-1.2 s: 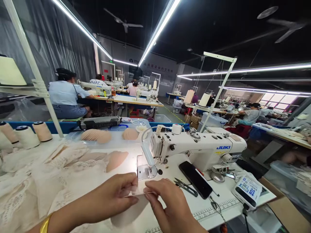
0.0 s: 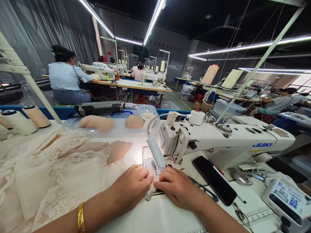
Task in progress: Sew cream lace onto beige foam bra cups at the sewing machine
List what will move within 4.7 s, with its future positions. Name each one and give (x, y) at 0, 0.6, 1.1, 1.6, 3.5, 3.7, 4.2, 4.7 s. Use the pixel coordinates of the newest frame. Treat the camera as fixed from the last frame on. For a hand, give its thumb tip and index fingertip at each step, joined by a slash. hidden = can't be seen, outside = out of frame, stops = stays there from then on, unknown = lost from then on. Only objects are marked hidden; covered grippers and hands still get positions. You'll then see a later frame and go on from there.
cream lace piece: (119, 173) (118, 170) (123, 165) (121, 163) (116, 226) (118, 225) (145, 217) (152, 208)
beige foam bra cup: (153, 184) (155, 179) (156, 177) (156, 177) (147, 232) (149, 231) (155, 223) (157, 185)
left hand: (146, 182)/(148, 187) (150, 180)/(155, 181) (152, 173)/(157, 176) (153, 171)/(154, 172) (135, 203)/(147, 196) (138, 205)/(147, 200) outside (147, 199)/(144, 209)
right hand: (163, 184)/(155, 188) (163, 181)/(156, 181) (166, 175)/(157, 172) (166, 174)/(161, 178) (161, 217)/(160, 191) (162, 216)/(162, 189) (163, 220)/(158, 194) (169, 177)/(158, 184)

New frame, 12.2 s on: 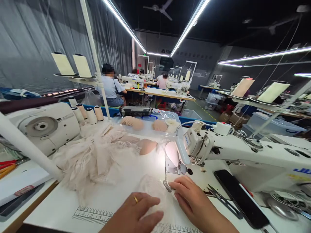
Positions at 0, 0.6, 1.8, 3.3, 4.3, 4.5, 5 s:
cream lace piece: (131, 182) (158, 209) (160, 190) (155, 157) (159, 151) stops
beige foam bra cup: hidden hidden (151, 144) (173, 174) (177, 174) (177, 173) (176, 172)
right hand: (178, 191)/(168, 187) (165, 230)/(161, 205) (178, 171)/(172, 178) (186, 178)/(177, 179) (188, 177)/(180, 175) (188, 176)/(179, 171) (188, 179)/(180, 176)

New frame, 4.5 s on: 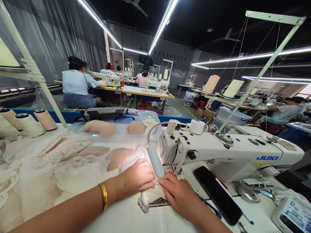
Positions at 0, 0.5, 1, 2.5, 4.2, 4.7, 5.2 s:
cream lace piece: (131, 161) (131, 162) (133, 157) outside (149, 225) (161, 221) (162, 218)
beige foam bra cup: (155, 186) (154, 184) (151, 175) outside (157, 203) (160, 198) (158, 195)
right hand: (167, 187)/(157, 183) (167, 190)/(159, 189) (166, 188)/(157, 183) outside/(145, 205) (166, 189)/(153, 198) (166, 186)/(162, 189) unknown

